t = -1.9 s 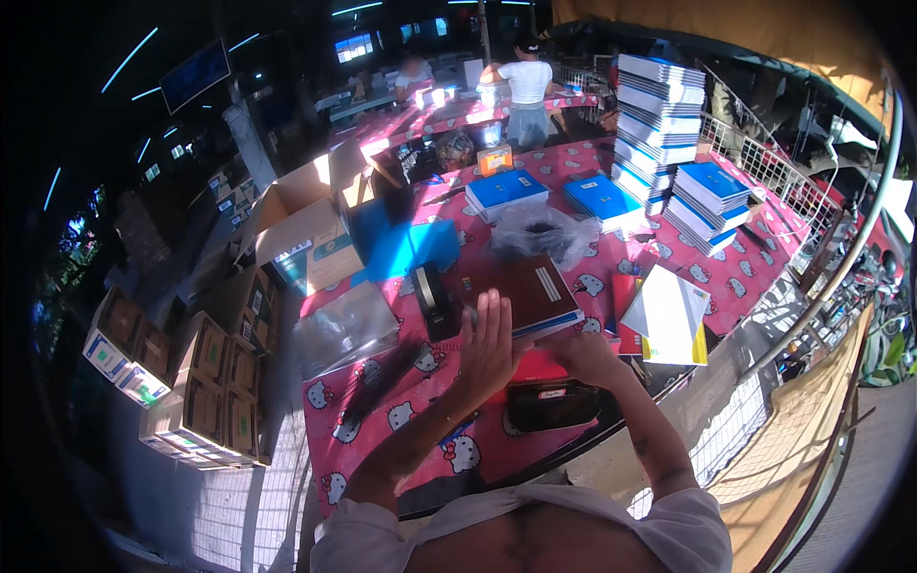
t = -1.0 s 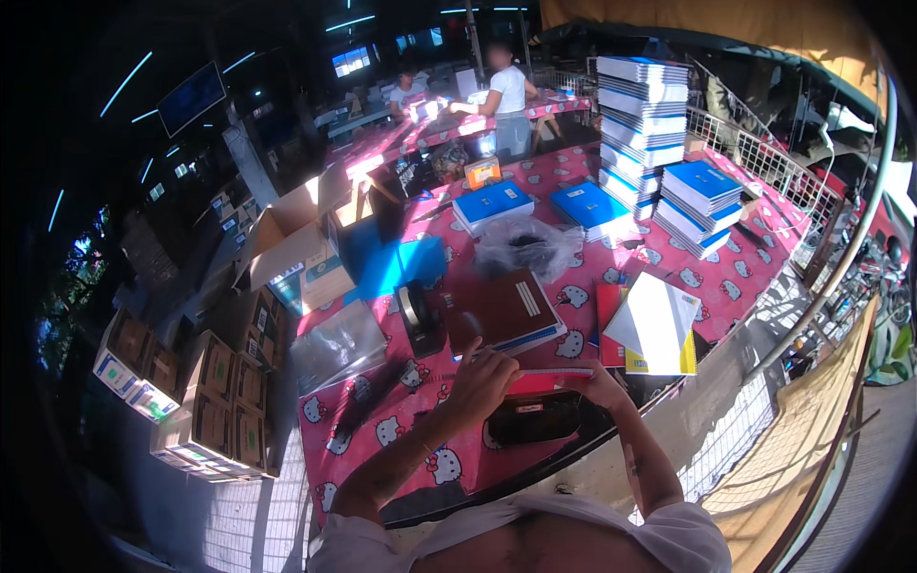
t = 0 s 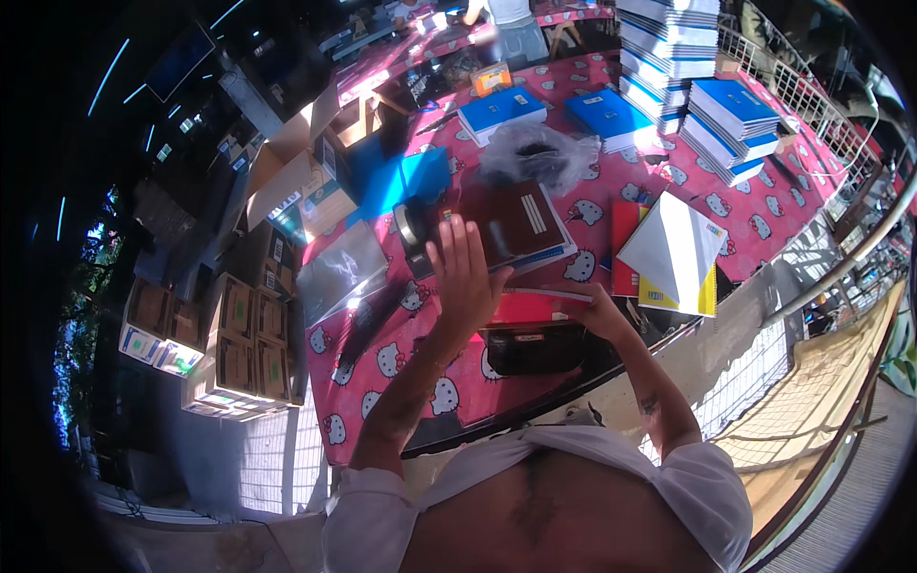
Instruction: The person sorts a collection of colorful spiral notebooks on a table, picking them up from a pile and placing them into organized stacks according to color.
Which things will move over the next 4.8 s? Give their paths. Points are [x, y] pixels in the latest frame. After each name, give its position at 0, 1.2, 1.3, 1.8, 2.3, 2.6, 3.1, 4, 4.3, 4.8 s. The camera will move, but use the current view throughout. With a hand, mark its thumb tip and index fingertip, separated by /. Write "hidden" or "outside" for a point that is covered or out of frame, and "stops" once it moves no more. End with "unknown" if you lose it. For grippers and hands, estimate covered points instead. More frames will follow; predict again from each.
pink spiral notebook: [519, 307] [499, 303] [486, 301] [527, 314] [556, 316] [547, 316] [549, 318] [569, 312] [622, 276] [650, 245]
white spiral notebook: [672, 249] [672, 249] [672, 249] [672, 249] [672, 249] [672, 249] [672, 249] [668, 245] [638, 249] hidden
blue-handled pliers: [438, 369] [438, 369] [438, 366] [436, 352] [435, 338] [475, 361] [482, 352] [441, 369] [431, 374] [431, 374]
left hand: [509, 281]/[468, 243] [572, 345]/[563, 293] [576, 309]/[552, 255] [453, 337]/[428, 312] [448, 361]/[437, 338] [457, 342]/[478, 342] [456, 328]/[484, 329] [525, 305]/[531, 279] [587, 233]/[591, 226] [525, 249]/[525, 234]
right hand: [556, 307]/[546, 288] [553, 308]/[544, 282] [555, 308]/[548, 283] [574, 347]/[578, 320] [512, 352]/[500, 327] [498, 290]/[498, 274] [495, 298]/[495, 289] [673, 274]/[701, 256] [652, 280]/[667, 251] [671, 279]/[683, 247]

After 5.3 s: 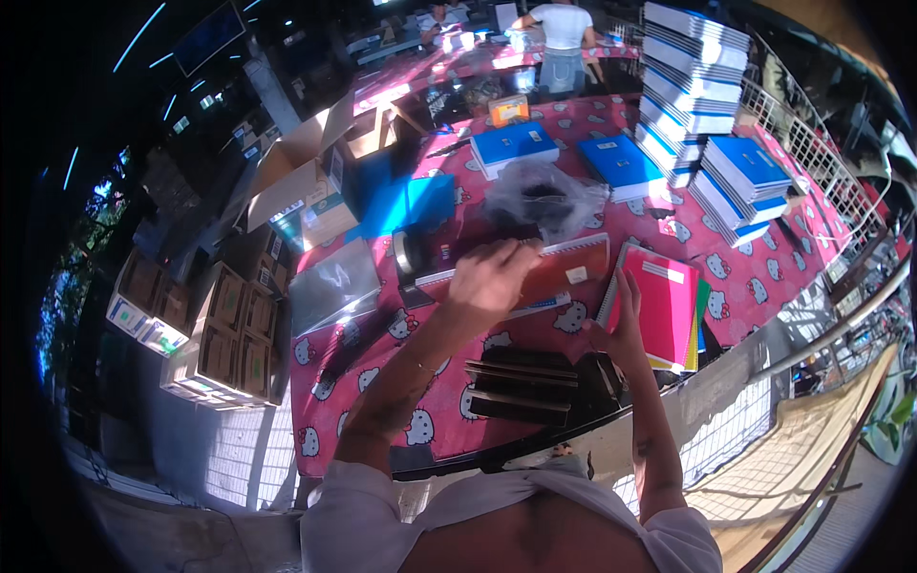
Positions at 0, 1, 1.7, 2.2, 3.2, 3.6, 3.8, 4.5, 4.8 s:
brown notebook: [537, 274] [554, 348] [535, 364] [508, 368] [533, 361] [539, 358] [539, 358] [547, 360] [519, 360]
left hand: [533, 264]/[539, 245] [570, 355]/[577, 336] [459, 365]/[455, 344] [382, 340]/[374, 332] [435, 356]/[431, 342] [434, 348]/[430, 335] [440, 357]/[442, 341] [445, 352]/[445, 339] [451, 353]/[450, 336]
right hand: [592, 316]/[621, 271] [593, 379]/[597, 364] [571, 376]/[586, 356] [558, 372]/[603, 332] [456, 349]/[456, 342] [460, 354]/[455, 342] [459, 353]/[455, 343] [465, 356]/[461, 346] [494, 359]/[481, 340]

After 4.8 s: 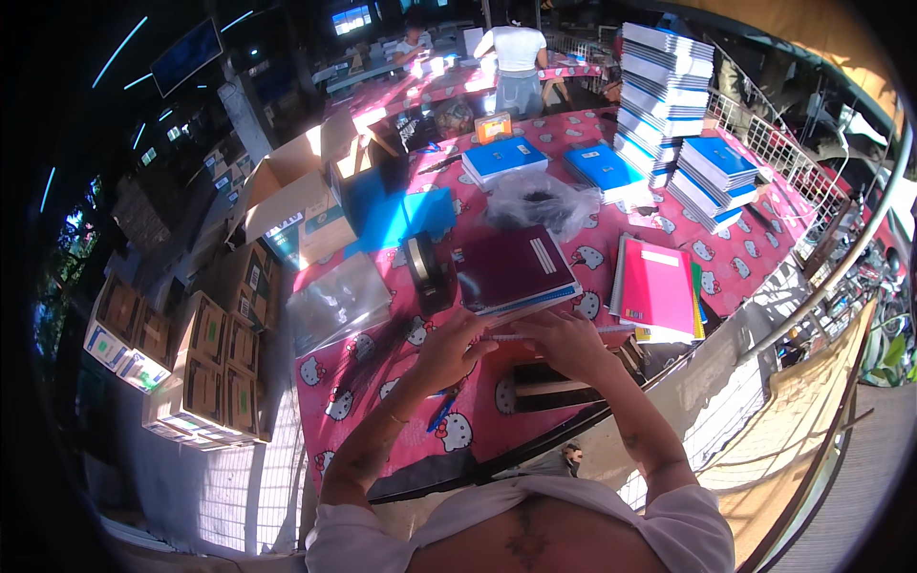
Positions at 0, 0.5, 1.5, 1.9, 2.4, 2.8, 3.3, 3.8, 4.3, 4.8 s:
brown notebook: [552, 345] [542, 347] [550, 344] [552, 343] [566, 343] [552, 343] [537, 340] [533, 338] stops
left hand: [491, 343]/[487, 328] [514, 357]/[482, 318] [543, 373]/[522, 330] [551, 354]/[527, 311] [550, 356]/[532, 324] [562, 341]/[531, 294] [576, 359]/[551, 310] [583, 368]/[560, 323] [597, 368]/[573, 319] [609, 356]/[584, 306]
right hand: [532, 344]/[519, 328] [529, 342]/[522, 330] [560, 339]/[545, 318] [558, 339]/[549, 317] [597, 342]/[598, 302] [587, 344]/[577, 329] [582, 340]/[574, 320] stops

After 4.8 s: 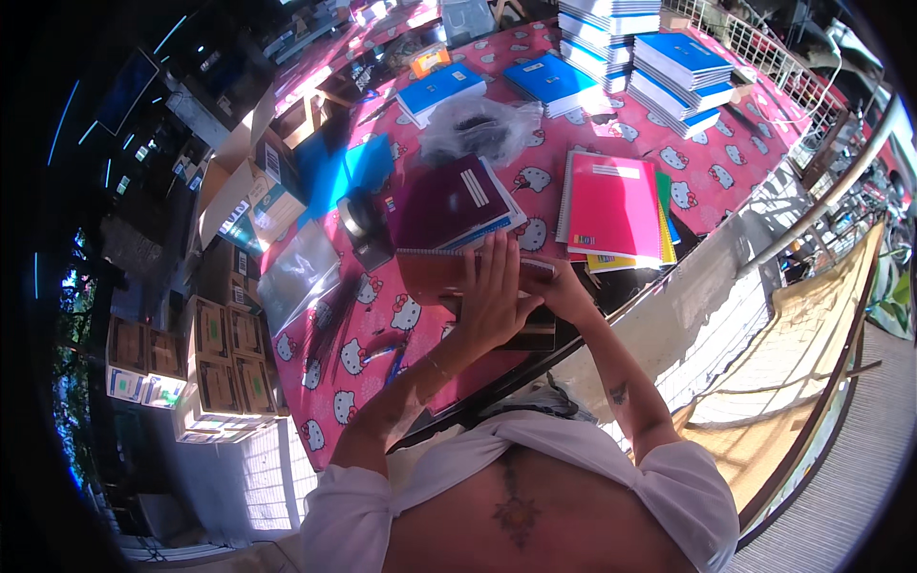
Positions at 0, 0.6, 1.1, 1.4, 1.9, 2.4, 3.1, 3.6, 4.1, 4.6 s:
brown notebook: [466, 274] [465, 278] [456, 278] [464, 285] [447, 275] [510, 285] [495, 296] [492, 294] [498, 288] [647, 176]
blue-handled pliers: [396, 362] [396, 362] [396, 362] [396, 362] [396, 362] [396, 362] [391, 360] [429, 336] [413, 347] [401, 355]
left hand: [545, 296]/[510, 242] [557, 303]/[530, 248] [538, 281]/[537, 251] [544, 287]/[548, 262] [531, 292]/[531, 278] [474, 349]/[474, 329] [399, 365]/[388, 344] [404, 308]/[428, 306] [408, 318]/[410, 299] [448, 253]/[447, 236]
right hand: [522, 284]/[513, 257] [525, 282]/[518, 258] [523, 290]/[520, 279] [527, 299]/[528, 288] [512, 296]/[524, 280] [484, 366]/[494, 343] [443, 300]/[432, 274] [439, 282]/[440, 270] [465, 284]/[458, 268] [653, 139]/[651, 132]

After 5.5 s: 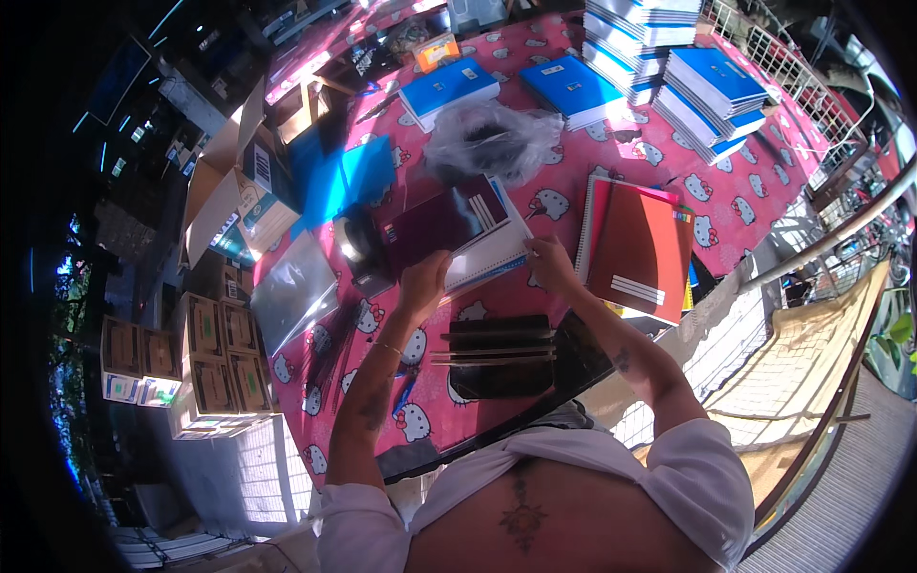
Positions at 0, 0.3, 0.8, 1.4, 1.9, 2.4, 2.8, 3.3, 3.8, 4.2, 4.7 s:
dark purple notebook: [444, 225] [444, 228] [446, 223] [438, 205] [440, 236] [398, 283] stops
orange notebook: hidden hidden hidden [474, 233] [587, 173] [550, 233] [527, 320] [543, 335] [522, 329] [495, 333] [467, 358]
left hand: [452, 261]/[451, 254] [451, 264]/[452, 259] [458, 258]/[460, 254] [449, 226]/[444, 223] [462, 277]/[453, 251] [488, 250]/[492, 219] [446, 326]/[459, 310] [476, 343]/[493, 326] [466, 351]/[455, 313] [422, 358]/[415, 327] [348, 329]/[338, 320]
right hand: [528, 256]/[524, 241] [518, 246]/[526, 236] [523, 228]/[528, 222] [521, 227]/[525, 217] [641, 173]/[643, 165] [633, 238]/[670, 182] [551, 332]/[554, 313] [561, 340]/[565, 322] [542, 355]/[553, 322] [538, 344]/[552, 318] [534, 353]/[557, 311]

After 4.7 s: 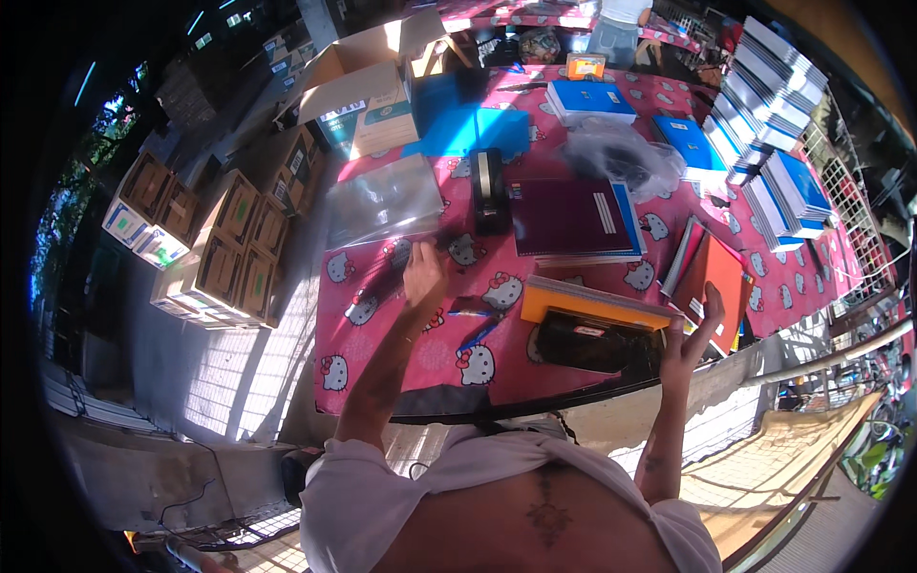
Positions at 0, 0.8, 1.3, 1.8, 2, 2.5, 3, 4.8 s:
left hand: [448, 252]/[442, 240] [517, 279]/[516, 271] [528, 274]/[528, 261] [538, 283]/[540, 266] [543, 284]/[545, 264] [550, 301]/[534, 259] [564, 306]/[544, 260] [596, 303]/[594, 261]
right hand: [661, 314]/[683, 288] [554, 276]/[548, 264] [551, 282]/[548, 267] [558, 286]/[554, 270] [573, 293]/[564, 277] [583, 288]/[576, 268] [593, 297]/[590, 283] [641, 324]/[666, 278]

